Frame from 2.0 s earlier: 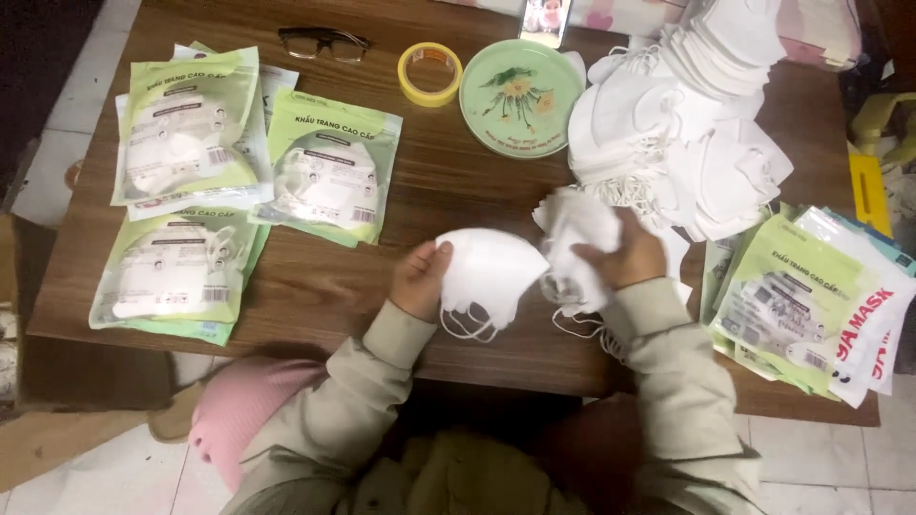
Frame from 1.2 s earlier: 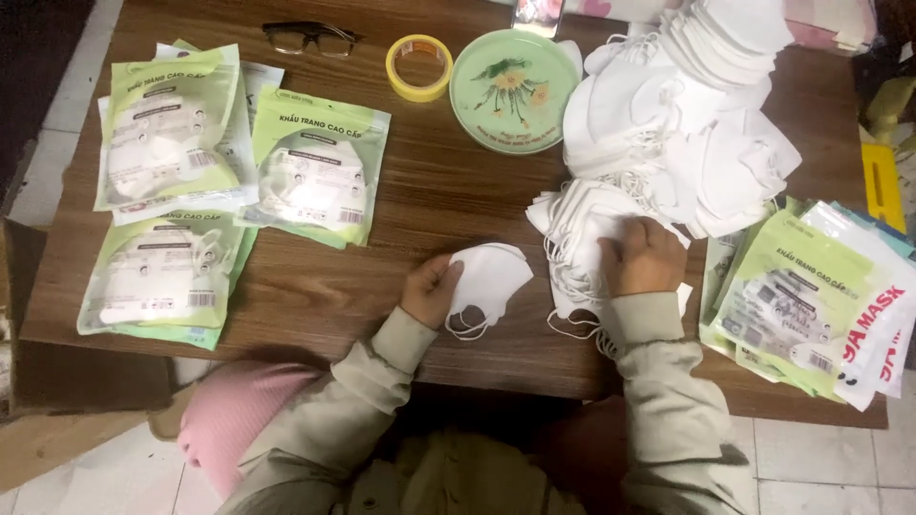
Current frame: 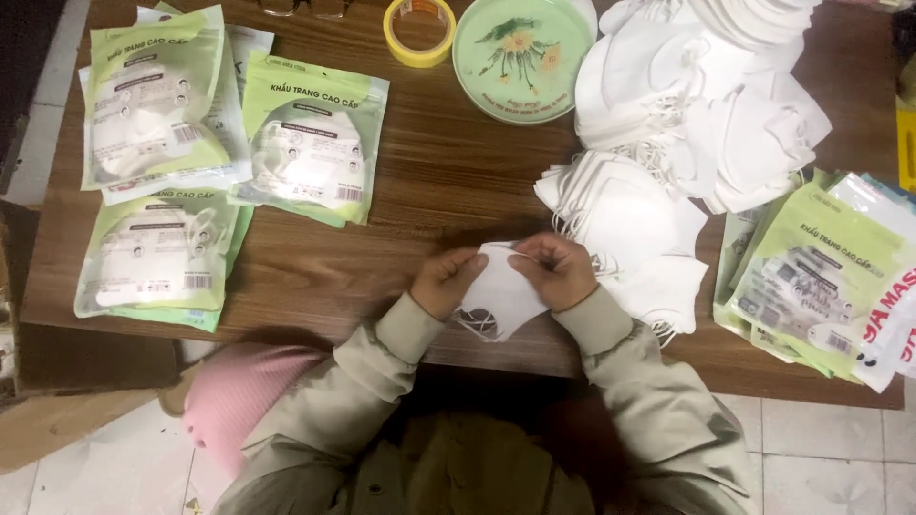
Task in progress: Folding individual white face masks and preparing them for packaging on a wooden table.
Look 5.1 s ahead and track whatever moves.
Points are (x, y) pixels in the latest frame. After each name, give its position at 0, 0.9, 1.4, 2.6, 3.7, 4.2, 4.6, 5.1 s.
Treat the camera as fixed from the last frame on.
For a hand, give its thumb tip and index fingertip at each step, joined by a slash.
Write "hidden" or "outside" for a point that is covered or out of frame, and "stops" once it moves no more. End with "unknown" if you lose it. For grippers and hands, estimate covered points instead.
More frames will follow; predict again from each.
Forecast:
small stack of white face masks: (501, 292) (504, 272) (504, 271) (510, 297) (503, 271) (504, 271) (493, 265) (508, 291)
white face mask: (618, 222) (605, 232) (601, 235) (512, 299) hidden hidden hidden hidden
white face mask: hidden hidden hidden (621, 222) (604, 233) (600, 242) (566, 269) (511, 294)
left hand: (487, 258)/(496, 256) (478, 249)/(486, 243) (478, 251)/(485, 245) (499, 273)/(505, 259) (479, 250)/(485, 240) (477, 251)/(483, 241) (471, 246)/(476, 236) (495, 261)/(502, 252)
right hand: (509, 259)/(514, 251) (601, 229)/(637, 192) (615, 215)/(631, 211) (511, 271)/(516, 265) (603, 233)/(641, 200) (634, 213)/(638, 210) (589, 232)/(596, 222) (524, 255)/(526, 249)

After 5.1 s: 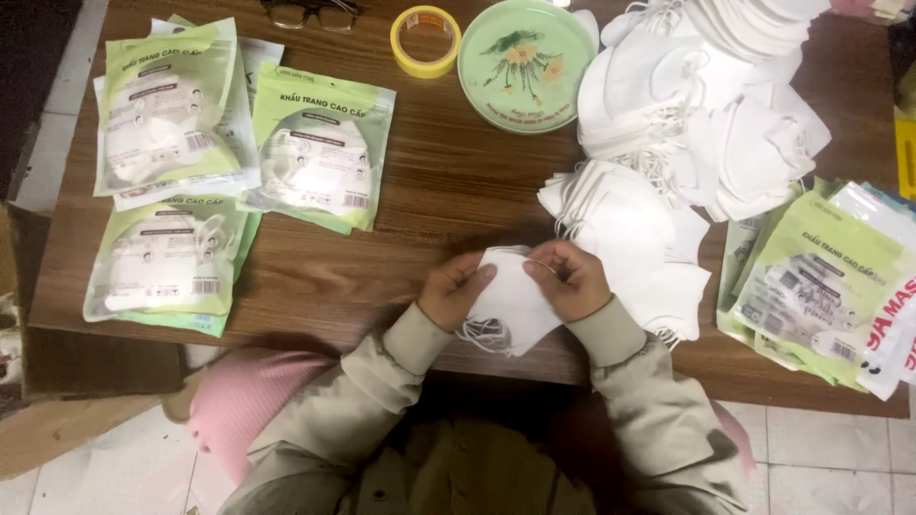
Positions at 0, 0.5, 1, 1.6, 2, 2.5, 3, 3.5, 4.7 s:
small stack of white face masks: (511, 298) (512, 282) (511, 281) (507, 278) (508, 292) (506, 294) (513, 300) (519, 304) (519, 220)
white face mask: (623, 226) (623, 226) (604, 238) (594, 250) (522, 300) hidden hidden hidden hidden
white face mask: hidden hidden hidden hidden hidden hidden hidden (643, 193) (602, 219)
left hand: (498, 268)/(504, 258) (488, 261)/(490, 250) (483, 259)/(487, 247) (482, 257)/(485, 246) (490, 264)/(493, 252) (499, 269)/(498, 253) (489, 269)/(487, 232) (505, 283)/(521, 269) (508, 200)/(509, 191)
right hand: (526, 262)/(529, 256) (589, 231)/(598, 219) (600, 245)/(639, 205) (615, 223)/(626, 226) (528, 267)/(535, 258) (514, 272)/(535, 246) (516, 298)/(532, 250) (524, 290)/(531, 269) (627, 209)/(637, 208)

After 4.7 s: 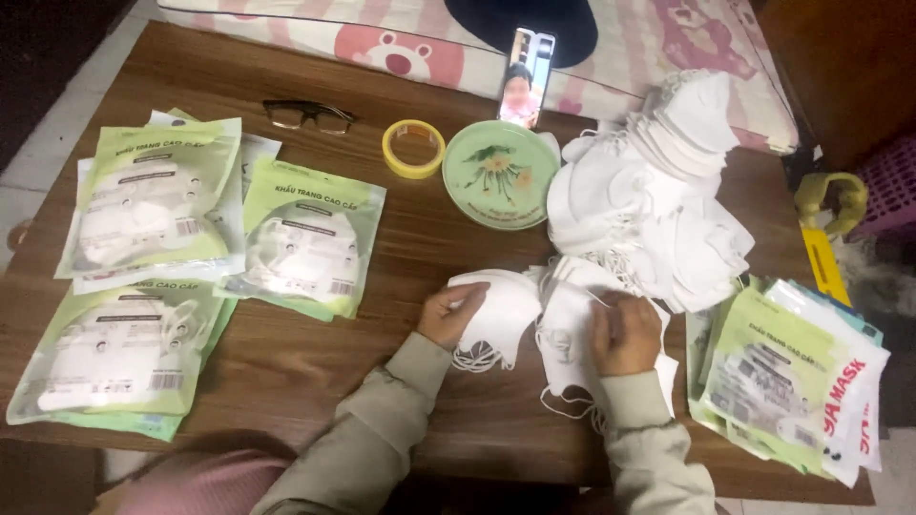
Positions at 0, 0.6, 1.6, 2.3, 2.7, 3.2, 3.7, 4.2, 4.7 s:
small stack of white face masks: (497, 312) (522, 358) (484, 321) (513, 377) (510, 362) (500, 349) stops
white face mask: (575, 312) (529, 365) hidden hidden hidden hidden hidden hidden hidden
white face mask: hidden (597, 305) (578, 310) (525, 384) hidden hidden hidden hidden hidden
left hand: (486, 293)/(486, 284) (514, 328)/(519, 327) (459, 297)/(462, 296) (496, 339)/(506, 343) (490, 335)/(498, 333) (479, 321)/(485, 318) (479, 323)/(487, 322) stops
right hand: (595, 302)/(604, 302) (537, 336)/(545, 331) (593, 298)/(601, 294) (531, 344)/(534, 333) (549, 326)/(551, 316) (583, 313)/(609, 271) (585, 316)/(606, 271) stops

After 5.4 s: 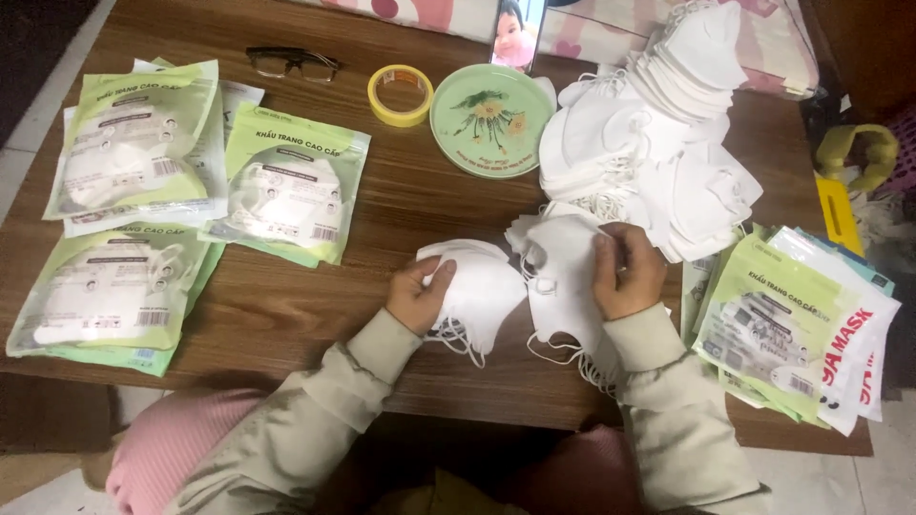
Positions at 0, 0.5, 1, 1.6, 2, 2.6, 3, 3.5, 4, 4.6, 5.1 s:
small stack of white face masks: (478, 290) (497, 321) (490, 303) (482, 293) (480, 292) (490, 306) (489, 308) (493, 309) (494, 304) (492, 299) (471, 299)
white face mask: (567, 257) (505, 324) hidden hidden hidden hidden hidden hidden hidden hidden hidden
white face mask: hidden (576, 246) (576, 246) (569, 251) (571, 241) (502, 309) (496, 314) hidden hidden hidden hidden
white face mask: hidden hidden hidden hidden hidden (573, 243) (573, 243) (573, 243) (573, 243) (567, 254) (540, 289)
left hand: (460, 264)/(467, 265) (482, 288)/(491, 291) (474, 278)/(478, 276) (453, 264)/(466, 263) (452, 263)/(465, 265) (473, 275)/(488, 284) (466, 266)/(484, 286) (481, 276)/(470, 247) (475, 294)/(488, 273) (479, 303)/(485, 267) (464, 268)/(475, 262)
right hand: (601, 238)/(603, 234) (515, 288)/(516, 279) (560, 253)/(566, 232) (577, 257)/(597, 234) (615, 226)/(620, 225) (519, 284)/(520, 280) (518, 283)/(524, 279) (517, 284)/(520, 282) (576, 256)/(598, 226) (588, 249)/(597, 236) (552, 269)/(560, 257)

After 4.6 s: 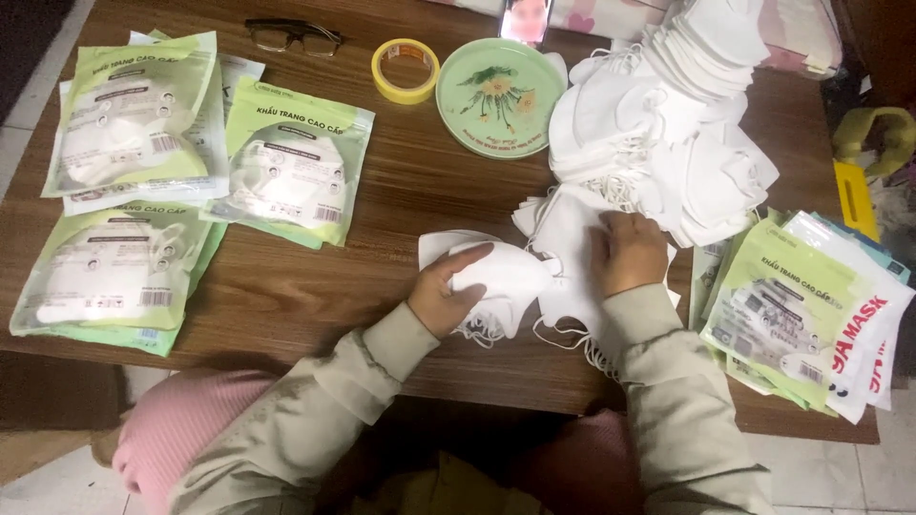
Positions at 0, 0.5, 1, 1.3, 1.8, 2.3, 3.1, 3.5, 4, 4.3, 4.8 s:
small stack of white face masks: (498, 282) (476, 281) (493, 291) (491, 291) (485, 283) (494, 287) (458, 253) (477, 274) (480, 275) (503, 297) (457, 252)
white face mask: (575, 236) (548, 271) (498, 295) hidden hidden hidden hidden hidden hidden hidden hidden
white face mask: hidden hidden (570, 219) (570, 219) (570, 227) (500, 287) hidden hidden hidden hidden hidden
white face mask: hidden hidden hidden hidden (577, 299) (574, 296) (569, 292) (568, 294) (574, 292) (515, 303) hidden
left hand: (484, 285)/(490, 249) (470, 250)/(480, 244) (472, 261)/(479, 255) (470, 258)/(478, 255) (460, 253)/(465, 244) (470, 246)/(489, 263) (414, 212)/(433, 214) (446, 235)/(455, 235) (453, 241)/(465, 241) (486, 262)/(501, 265) (405, 206)/(425, 201)
right hand: (596, 232)/(606, 219) (560, 251)/(568, 239) (567, 237)/(572, 226) (580, 239)/(612, 201) (599, 221)/(607, 215) (525, 266)/(528, 263) (564, 286)/(563, 252) (573, 271)/(570, 256) (578, 261)/(579, 252) (521, 273)/(525, 269) (505, 251)/(515, 240)

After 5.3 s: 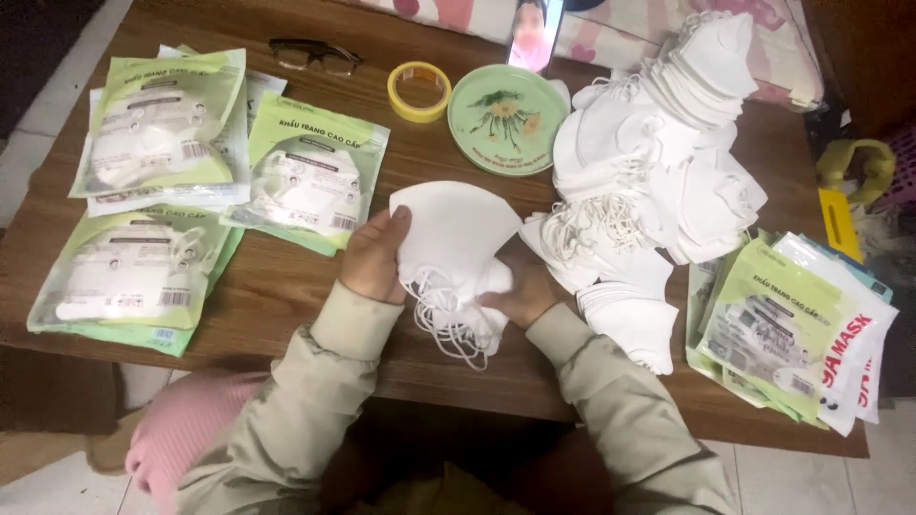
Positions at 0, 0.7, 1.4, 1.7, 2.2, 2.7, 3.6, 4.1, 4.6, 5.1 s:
small stack of white face masks: (451, 246) (473, 268) (480, 275) (473, 273) (499, 295) (500, 302) (492, 289) (492, 287) (491, 287) (482, 279)
white face mask: hidden (585, 257) (583, 255) (574, 257) (509, 295) (503, 303) hidden hidden hidden hidden
white face mask: hidden hidden hidden hidden (599, 253) (599, 253) (599, 253) (599, 253) (599, 253) (584, 274)
left hand: (407, 208)/(420, 207) (440, 239)/(447, 239) (451, 246)/(459, 245) (452, 249)/(458, 248) (471, 260)/(485, 263) (483, 272)/(493, 271) (466, 258)/(475, 257) (464, 257)/(473, 253) (462, 259)/(473, 256) (457, 254)/(464, 250)
right hand: (468, 298)/(488, 260) (594, 263)/(626, 228) (600, 261)/(615, 238) (611, 241)/(623, 240) (528, 280)/(537, 273) (520, 280)/(527, 274) (585, 255)/(591, 245) (563, 275)/(578, 244) (568, 274)/(578, 250) (595, 255)/(595, 245)

